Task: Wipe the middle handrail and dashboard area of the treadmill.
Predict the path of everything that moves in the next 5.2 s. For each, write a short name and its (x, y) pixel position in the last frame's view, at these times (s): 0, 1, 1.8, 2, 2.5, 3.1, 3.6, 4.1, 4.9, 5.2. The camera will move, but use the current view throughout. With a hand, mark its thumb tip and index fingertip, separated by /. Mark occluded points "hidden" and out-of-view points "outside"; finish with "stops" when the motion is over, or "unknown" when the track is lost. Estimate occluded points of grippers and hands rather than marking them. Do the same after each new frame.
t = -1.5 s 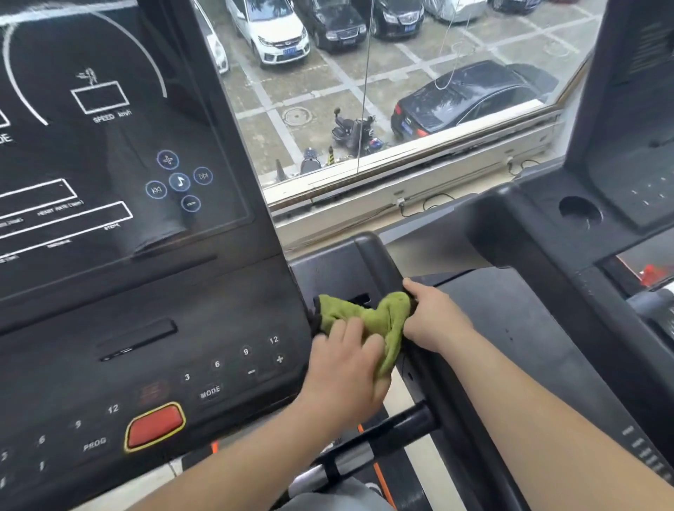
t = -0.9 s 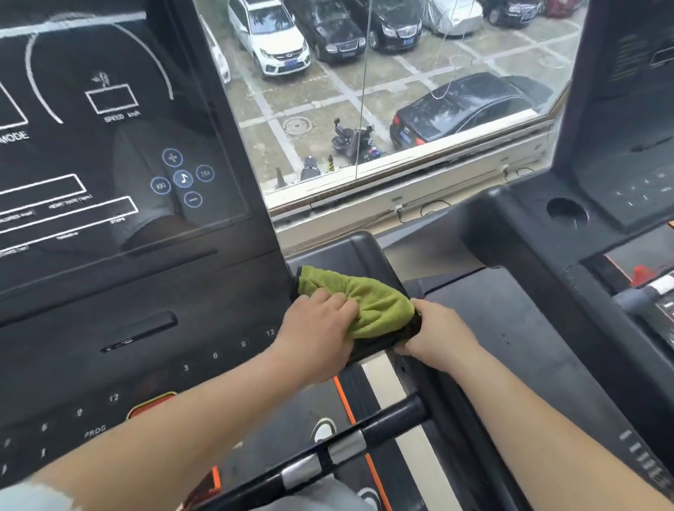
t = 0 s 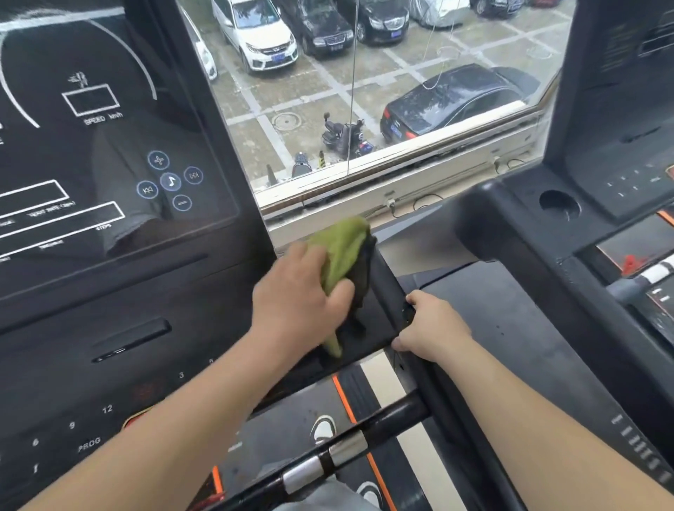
green and dark gray cleaning cloth: (343, 269) (336, 280) (364, 232) (401, 307) (404, 314) (411, 302) (438, 319) (454, 344) (444, 331) (470, 365)
left hand: (344, 276)/(323, 274) (358, 309)/(354, 279) (386, 256)/(388, 244) (412, 355)/(421, 329) (406, 365)/(420, 347) (400, 330)/(415, 320) (437, 350)/(441, 335) (467, 392)/(464, 371) (453, 368)/(451, 350) (481, 371)/(468, 360)
right hand: (399, 342)/(403, 304) (369, 321)/(393, 286) (414, 370)/(426, 348) (409, 369)/(428, 355) (414, 372)/(430, 359) (445, 425)/(467, 393) (474, 475)/(501, 420) outside (476, 474)/(489, 430) (510, 457)/(507, 457)

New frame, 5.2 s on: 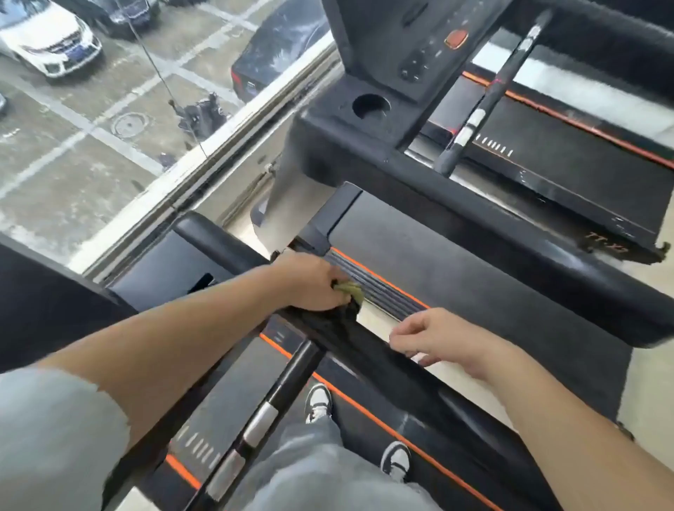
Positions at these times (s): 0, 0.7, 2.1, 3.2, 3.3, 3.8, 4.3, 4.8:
green and dark gray cleaning cloth: (342, 290) (307, 275) (285, 329) (280, 328) (301, 328) (413, 390) (401, 382) (421, 397)
left hand: (349, 290)/(342, 285) (353, 296)/(339, 296) (289, 348)/(281, 337) (296, 343)/(287, 344) (314, 346)/(300, 336) (476, 418)/(445, 381) (459, 388)/(440, 361) (475, 425)/(460, 387)
right hand: (393, 348)/(393, 349) (404, 350)/(386, 343) (326, 349)/(337, 317) (330, 351)/(342, 323) (357, 354)/(355, 334) (487, 492)/(486, 424) (482, 470)/(490, 435) (485, 483)/(488, 439)

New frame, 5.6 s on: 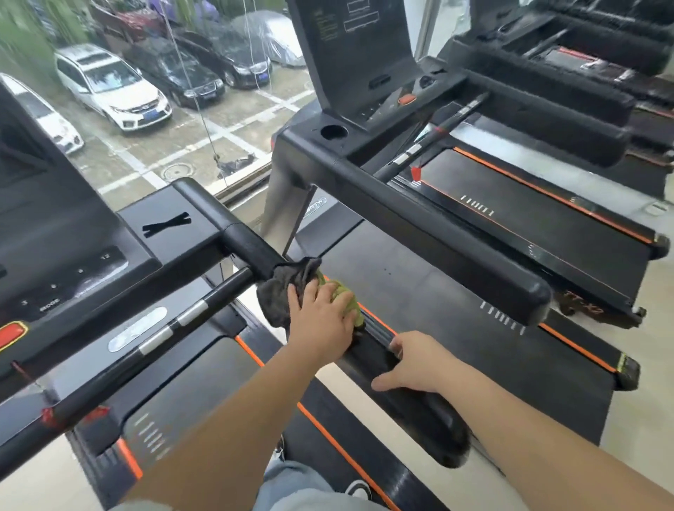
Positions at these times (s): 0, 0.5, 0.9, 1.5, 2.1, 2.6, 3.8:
green and dark gray cleaning cloth: (307, 294) (363, 336) (388, 363) (378, 336) (409, 377) (330, 299) (321, 335)
left hand: (353, 309)/(353, 294) (389, 378)/(397, 350) (381, 395)/(393, 366) (414, 357)/(393, 342) (483, 421)/(463, 409) (380, 336)/(364, 327) (336, 341)/(320, 334)
right hand: (369, 386)/(390, 354) (390, 398)/(412, 381) (424, 441)/(429, 409) (490, 430)/(473, 414) (508, 401)/(495, 406) (477, 344)/(457, 358) (320, 318)/(333, 289)

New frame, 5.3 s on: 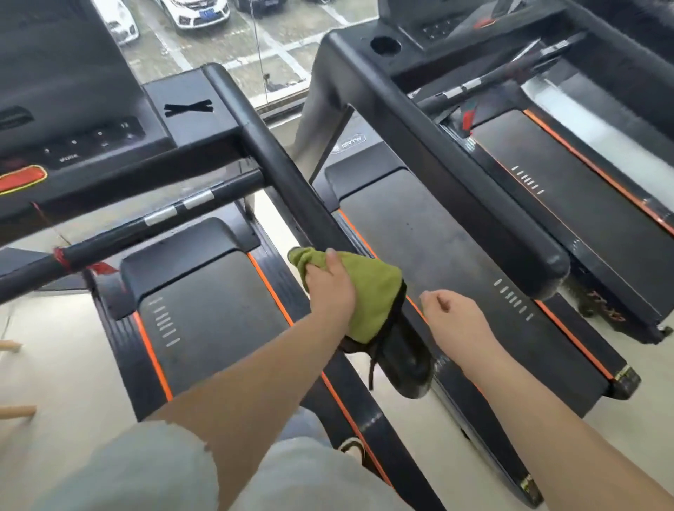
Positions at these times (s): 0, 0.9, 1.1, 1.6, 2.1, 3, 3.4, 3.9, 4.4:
green and dark gray cleaning cloth: (358, 294) (396, 348) (422, 395) (511, 413) (462, 380) (405, 289) (374, 274) (294, 157) (324, 194)
left hand: (326, 251)/(319, 263) (354, 311)/(359, 315) (373, 360)/(388, 368) (477, 355)/(491, 364) (438, 360)/(439, 372) (336, 318)/(351, 317) (298, 259)/(313, 256) (254, 230)/(262, 237) (272, 229)/(280, 232)
right hand: (428, 293)/(437, 320) (453, 335)/(445, 354) (461, 346)/(452, 365) (559, 397)/(555, 438) (460, 360)/(444, 355) (399, 285)/(397, 275) (344, 299)/(359, 279) (280, 176)/(290, 155) (304, 226)/(314, 208)

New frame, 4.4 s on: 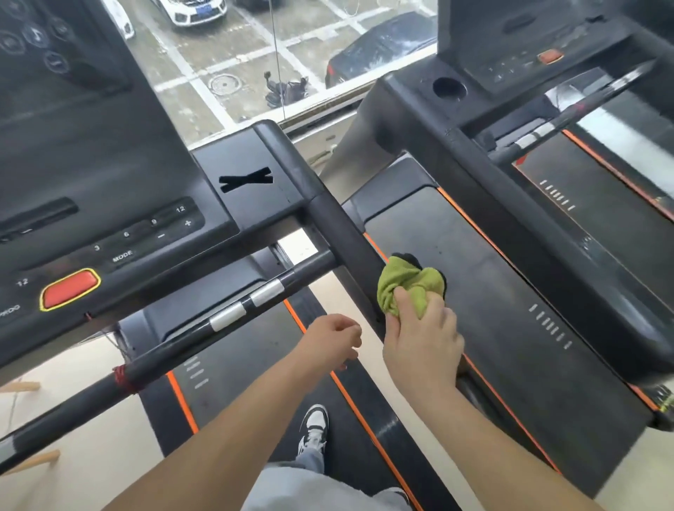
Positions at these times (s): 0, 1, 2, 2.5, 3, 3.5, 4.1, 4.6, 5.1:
green and dark gray cleaning cloth: (411, 286) (488, 477) outside outside (432, 374) (370, 264) (432, 320) outside (504, 421)
left hand: (354, 328)/(362, 330) (438, 421)/(455, 432) outside outside (461, 351)/(423, 325) (363, 235)/(367, 209) (451, 336)/(436, 307) outside (507, 437)/(474, 405)
right hand: (391, 324)/(398, 300) (505, 478)/(503, 483) (596, 497)/(583, 492) (609, 487)/(595, 490) (519, 380)/(503, 380) (441, 290)/(434, 294) (523, 364)/(511, 370) (633, 474)/(621, 495) (610, 480)/(597, 489)

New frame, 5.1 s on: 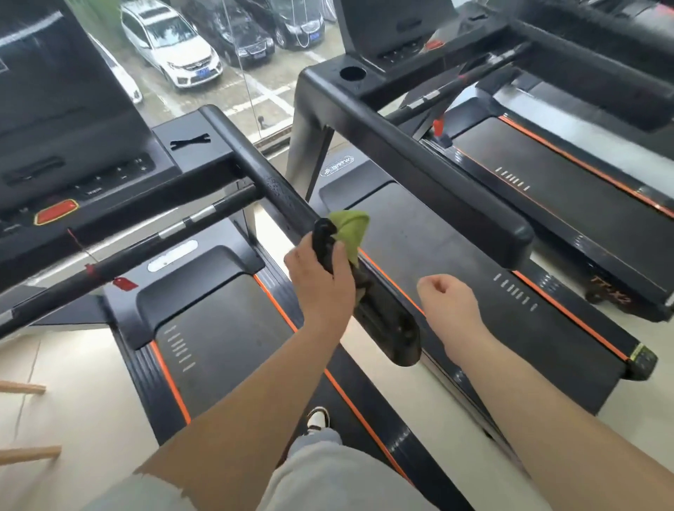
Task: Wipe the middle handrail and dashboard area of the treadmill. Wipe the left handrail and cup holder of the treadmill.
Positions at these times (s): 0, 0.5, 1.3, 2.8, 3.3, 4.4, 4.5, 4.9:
green and dark gray cleaning cloth: (341, 242) (453, 399) (635, 433) (661, 129) (552, 79) (358, 27) (342, 19) (332, 66)
left hand: (339, 248)/(323, 237) (464, 360)/(469, 376) (647, 382)/(660, 415) (629, 161)/(623, 155) (544, 66)/(530, 82) (361, 19)/(350, 32) (350, 17)/(334, 21) (345, 76)/(329, 69)
right hand: (426, 281)/(419, 290) (476, 307)/(466, 314) outside/(647, 403) (672, 97)/(673, 85) (555, 61)/(554, 63) (402, 44)/(374, 30) (392, 53)/(359, 29) (383, 68)/(346, 50)

